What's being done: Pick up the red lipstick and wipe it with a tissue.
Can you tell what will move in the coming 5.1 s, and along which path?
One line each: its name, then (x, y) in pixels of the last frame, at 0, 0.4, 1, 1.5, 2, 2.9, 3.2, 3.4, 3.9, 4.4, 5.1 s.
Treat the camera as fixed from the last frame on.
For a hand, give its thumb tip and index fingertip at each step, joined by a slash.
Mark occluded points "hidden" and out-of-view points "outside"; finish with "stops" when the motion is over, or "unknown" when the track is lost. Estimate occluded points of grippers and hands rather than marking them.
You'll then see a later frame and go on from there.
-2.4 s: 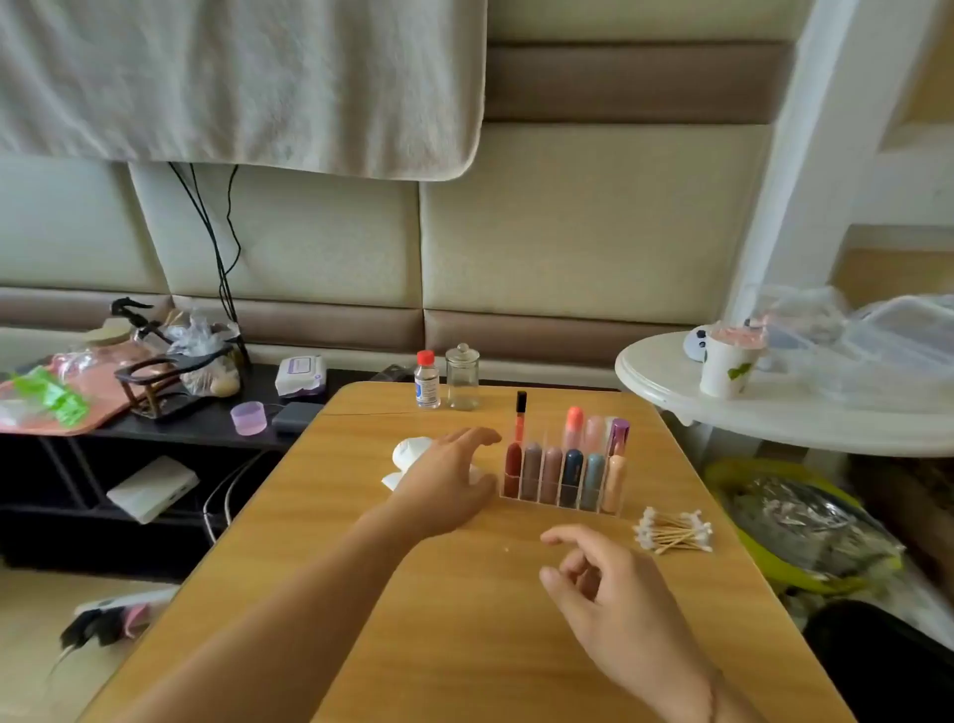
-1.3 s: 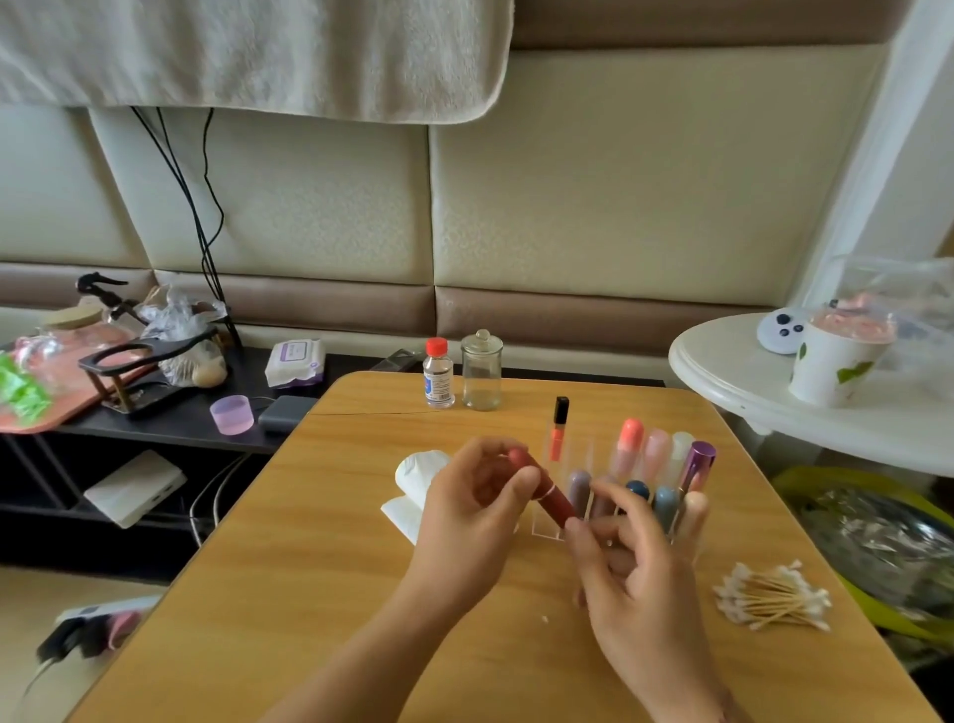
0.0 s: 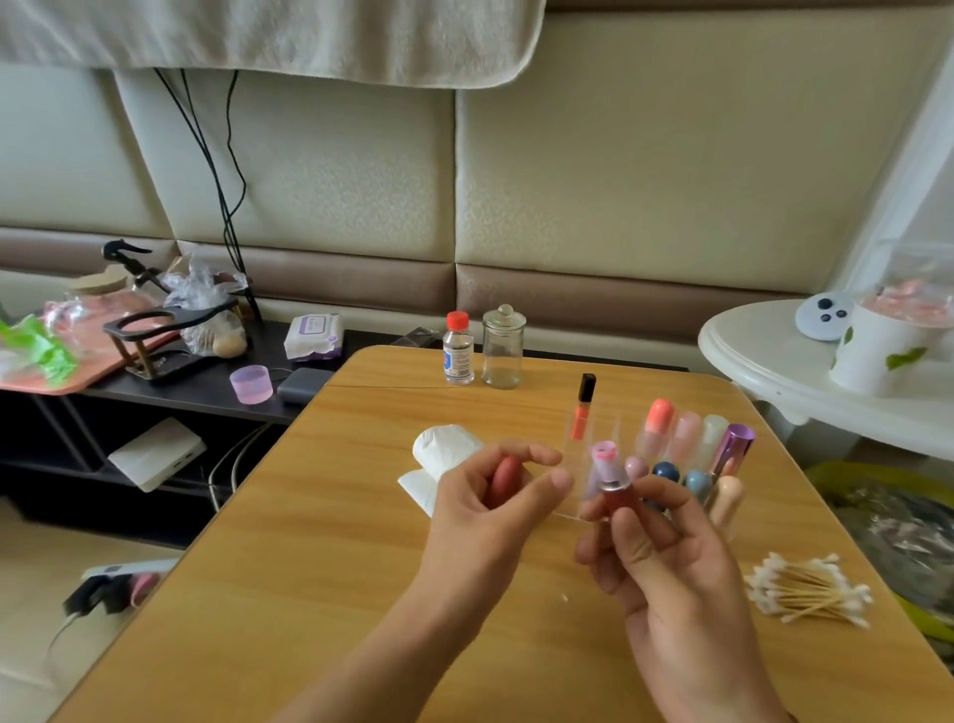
red lipstick body: (614, 489) (622, 491) (581, 509) (598, 481) (576, 483) (571, 488) (583, 492) (600, 484) (624, 474) (668, 456) (553, 453)
red lipstick cap: (505, 480) (510, 471) (516, 459) (533, 505) (505, 505) (505, 503) (512, 509) hidden hidden hidden hidden
white tissue roll: (446, 453) (446, 453) (446, 453) (446, 453) (446, 453) (446, 453) (446, 453) (446, 453) (489, 478) (447, 383) (356, 340)
left hand: (575, 483)/(562, 469) (457, 491)/(471, 449) (521, 444)/(536, 450) (611, 498)/(608, 470) (598, 481)/(592, 516) (595, 489)/(594, 499) (583, 503)/(601, 518) (579, 484)/(609, 464) (519, 481)/(469, 393) (464, 383)/(428, 317) (345, 310)/(393, 356)
right hand: (624, 540)/(613, 492) (631, 498)/(586, 470) (571, 549)/(579, 510) (585, 529)/(600, 497) (601, 527)/(562, 519) (586, 516)/(563, 563) (599, 493)/(577, 569) (622, 492)/(590, 546) (619, 498)/(588, 530) (605, 505)/(579, 450) (430, 486)/(483, 457)

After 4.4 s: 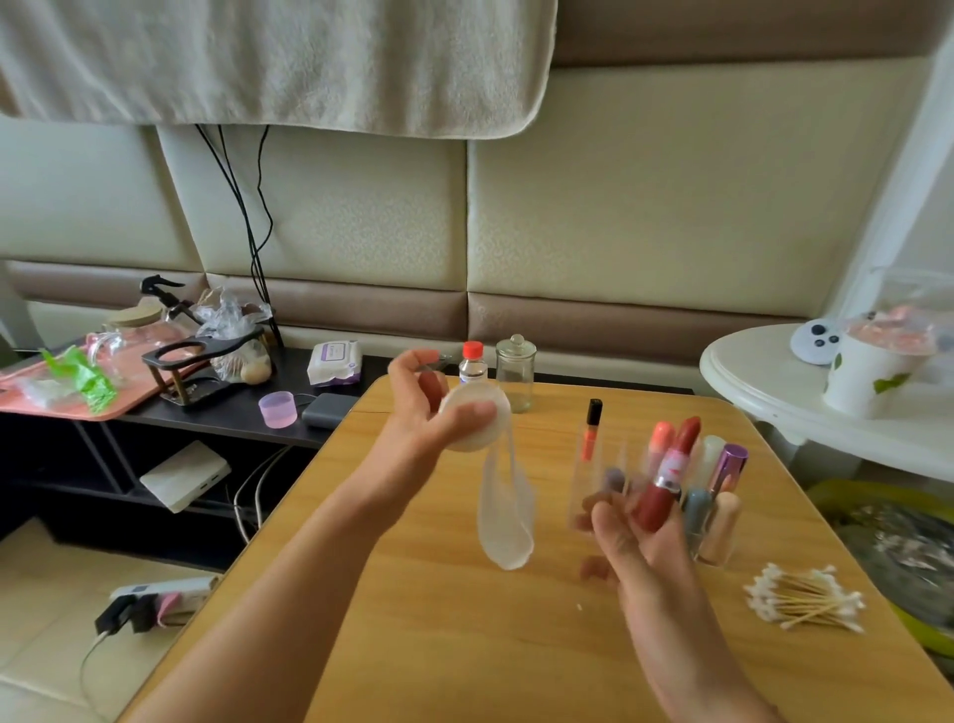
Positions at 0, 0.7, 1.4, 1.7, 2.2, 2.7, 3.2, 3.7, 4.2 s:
red lipstick body: (668, 477) (566, 476) (557, 495) (641, 496) (733, 465) (730, 477) (753, 471) (767, 469) (723, 476)
white tissue roll: (475, 416) (410, 387) (376, 425) (399, 456) (426, 524) stops
white tissue sheet: hidden (405, 555) (465, 589) (541, 586) (608, 551) (612, 551) (626, 576) (637, 564) (612, 597)
left hand: (488, 414)/(452, 353) (388, 354)/(436, 398) (349, 389)/(418, 412) (428, 429)/(375, 387) (503, 467)/(511, 468) (590, 538)/(534, 575) (584, 527)/(557, 564) (549, 608)/(560, 593) (621, 550)/(615, 555)
right hand: (612, 521)/(589, 472) (464, 504)/(503, 479) (494, 556)/(504, 542) (565, 560)/(593, 486) (645, 529)/(660, 446) (649, 533)/(664, 485) (656, 531)/(672, 492) (669, 527)/(685, 489) (631, 541)/(636, 503)

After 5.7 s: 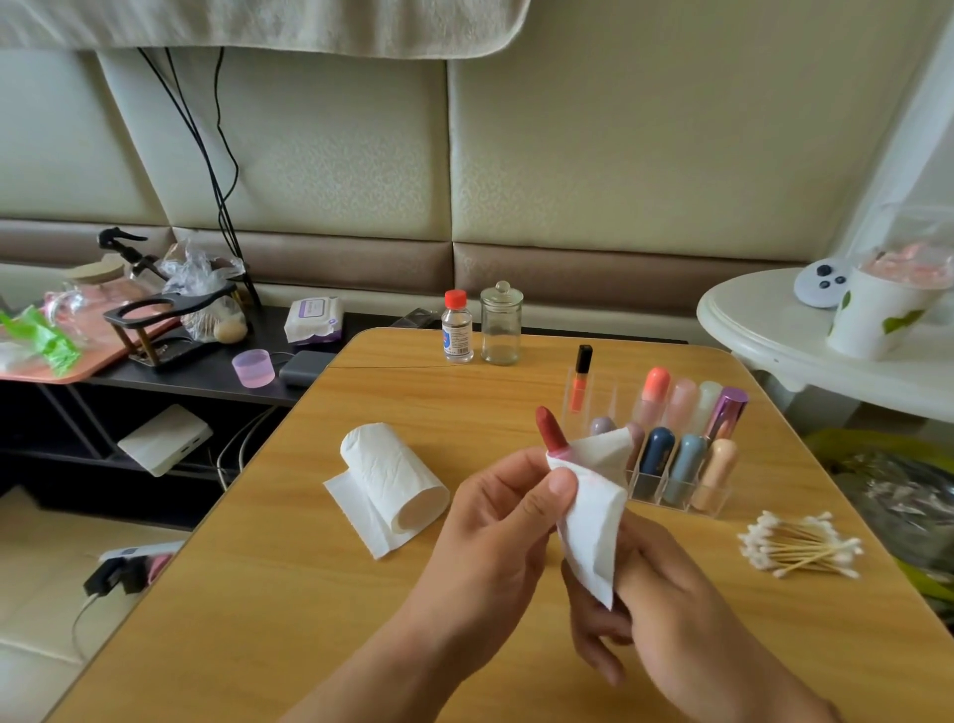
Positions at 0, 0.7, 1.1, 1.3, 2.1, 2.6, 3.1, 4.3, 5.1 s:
red lipstick body: (558, 444) (539, 435) (538, 434) (553, 444) (544, 442) (540, 441) (541, 439) (758, 405) (531, 436)
white tissue sheet: (593, 504) (580, 496) (576, 495) (589, 508) (581, 502) (576, 502) (577, 499) (626, 619) (626, 619)
left hand: (570, 467)/(598, 467) (555, 461)/(585, 464) (552, 459)/(585, 460) (575, 469)/(601, 466) (562, 464)/(591, 460) (548, 462)/(579, 460) (555, 461)/(582, 474) (617, 567)/(633, 513) (542, 449)/(571, 462)
right hand: (573, 504)/(535, 547) (577, 515)/(529, 554) (579, 516)/(526, 538) (596, 502)/(556, 572) (570, 491)/(557, 587) (579, 491)/(536, 532) (567, 493)/(535, 569) (794, 418)/(734, 491) (812, 483)/(801, 482)

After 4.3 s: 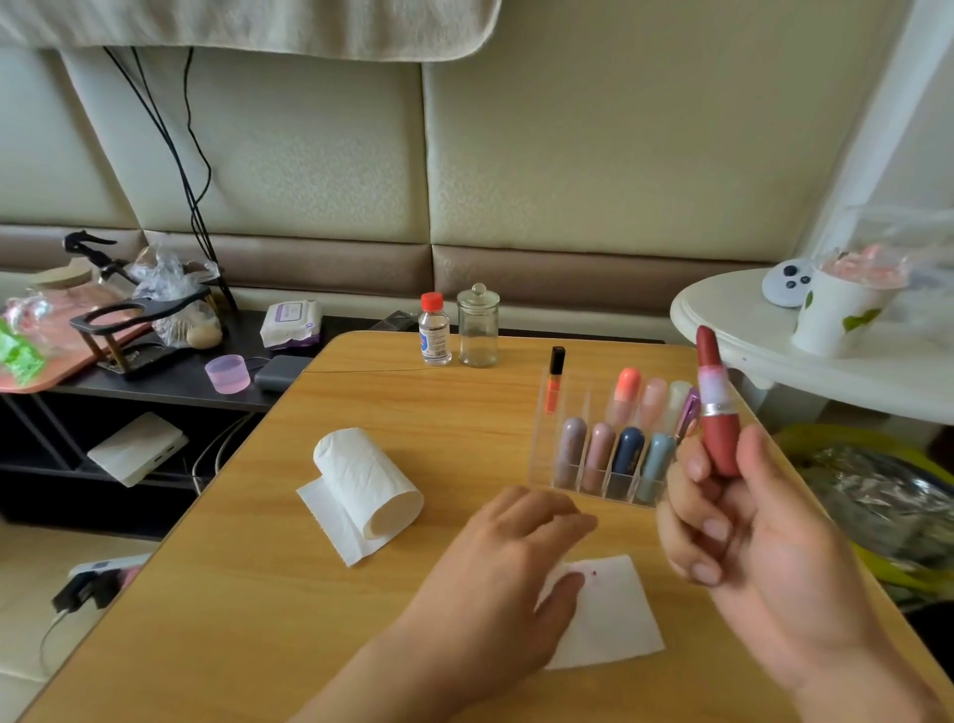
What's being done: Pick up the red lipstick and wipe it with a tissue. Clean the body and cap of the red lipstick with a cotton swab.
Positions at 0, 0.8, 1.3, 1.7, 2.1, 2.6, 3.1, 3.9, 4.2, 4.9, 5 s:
red lipstick body: (717, 404) (500, 439) (461, 427) (476, 433) (500, 444) (534, 461) (555, 480) (558, 498) (563, 495) stops
wooden cotton swab: hidden hidden hidden (770, 512) (656, 476) (582, 489) (607, 508) (622, 505) (618, 521) stops
left hand: (586, 566)/(603, 512) (510, 452)/(539, 464) (470, 461)/(493, 447) (490, 469)/(512, 453) (515, 476)/(540, 476) (534, 488)/(567, 510) (551, 510)/(583, 536) (589, 553)/(556, 540) (587, 551)/(564, 544) (562, 537)/(571, 514) (559, 535)/(569, 513)
right hand: (751, 416)/(695, 489) (774, 479)/(764, 478) (737, 525)/(728, 513) (738, 520)/(735, 517) (666, 500)/(629, 482) (582, 487)/(570, 505) (590, 498)/(574, 498) (588, 508)/(590, 505) (595, 518)/(584, 513) (597, 514)/(592, 510) (597, 518)/(592, 511)

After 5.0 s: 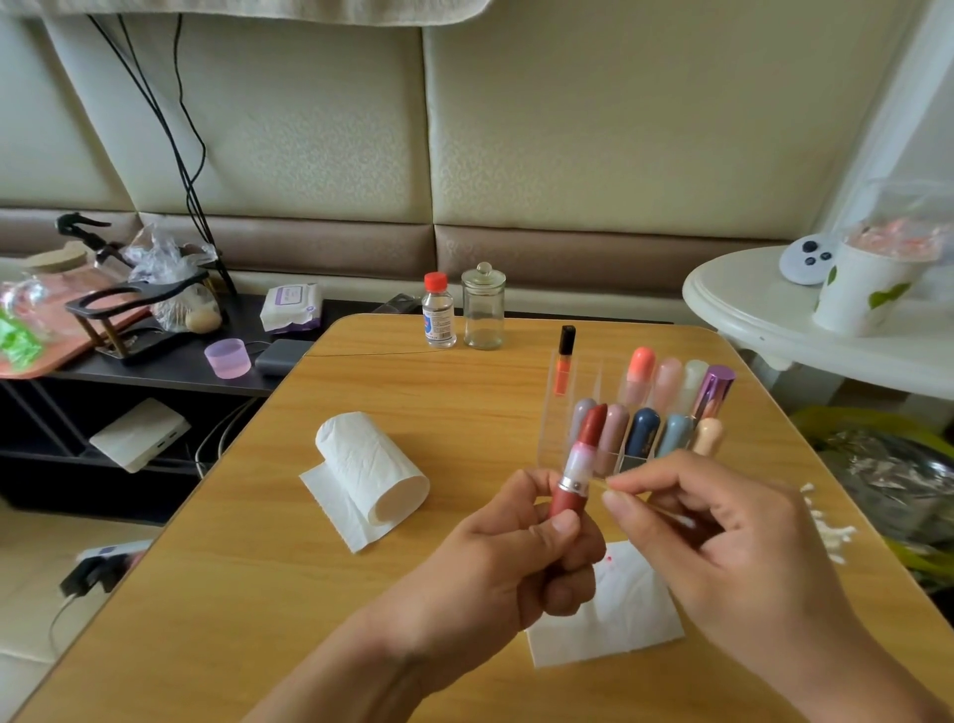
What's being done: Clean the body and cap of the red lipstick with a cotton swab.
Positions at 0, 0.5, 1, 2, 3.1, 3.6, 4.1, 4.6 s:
wooden cotton swab: (635, 498) (624, 499) (633, 493) (645, 505) (650, 502) (657, 500) (658, 495) (648, 496)
left hand: (575, 520)/(585, 497) (556, 490)/(589, 517) (562, 499)/(567, 504) (571, 499)/(613, 531) (570, 508)/(586, 508) (577, 520)/(577, 502) (568, 508)/(581, 498) (549, 474)/(596, 512)
right hand: (617, 502)/(611, 495) (605, 503)/(604, 509) (617, 500)/(615, 502) (620, 508)/(615, 504) (627, 503)/(620, 502) (632, 496)/(626, 493) (640, 493)/(632, 493) (630, 497)/(620, 491)

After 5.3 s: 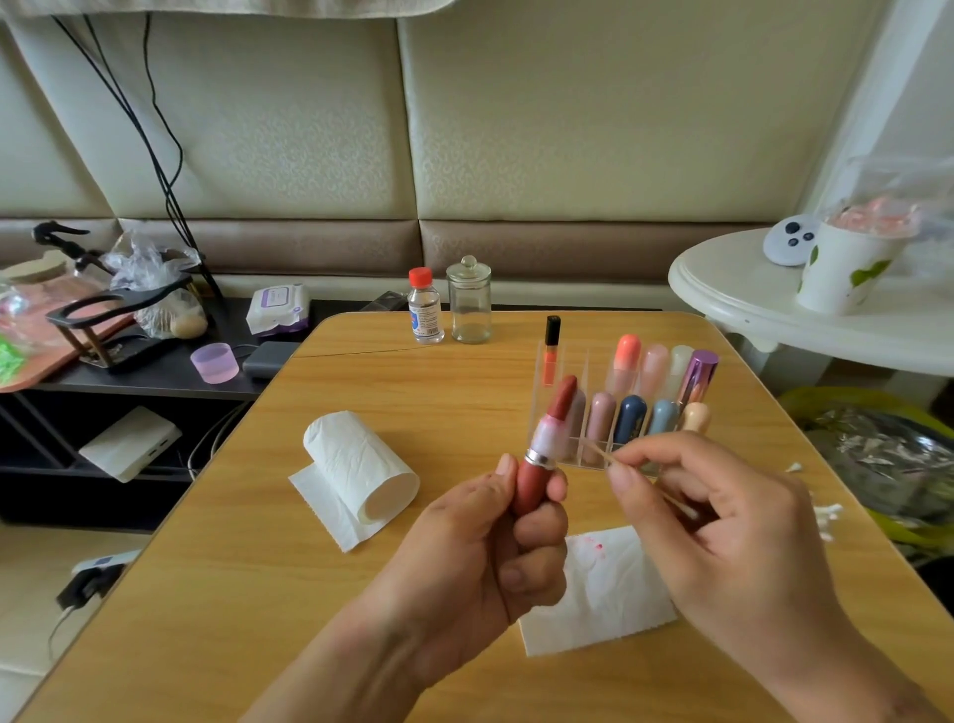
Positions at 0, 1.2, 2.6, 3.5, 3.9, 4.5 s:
red lipstick body: (544, 449) (415, 411) (468, 447) (464, 449) (467, 449) (447, 440)
red lipstick cap: hidden (492, 434) (542, 503) (543, 502) (544, 505) (523, 491)
wooden cotton swab: (637, 476) (598, 402) (584, 519) (582, 515) (586, 515) (590, 510)
left hand: (527, 450)/(567, 493) (483, 434)/(496, 423) (548, 517)/(477, 483) (543, 529)/(488, 486) (556, 530)/(489, 487) (532, 506)/(468, 475)
right hand: (617, 467)/(609, 482) (473, 465)/(572, 436) (592, 523)/(586, 531) (577, 530)/(603, 558) (596, 521)/(598, 540) (600, 518)/(613, 545)

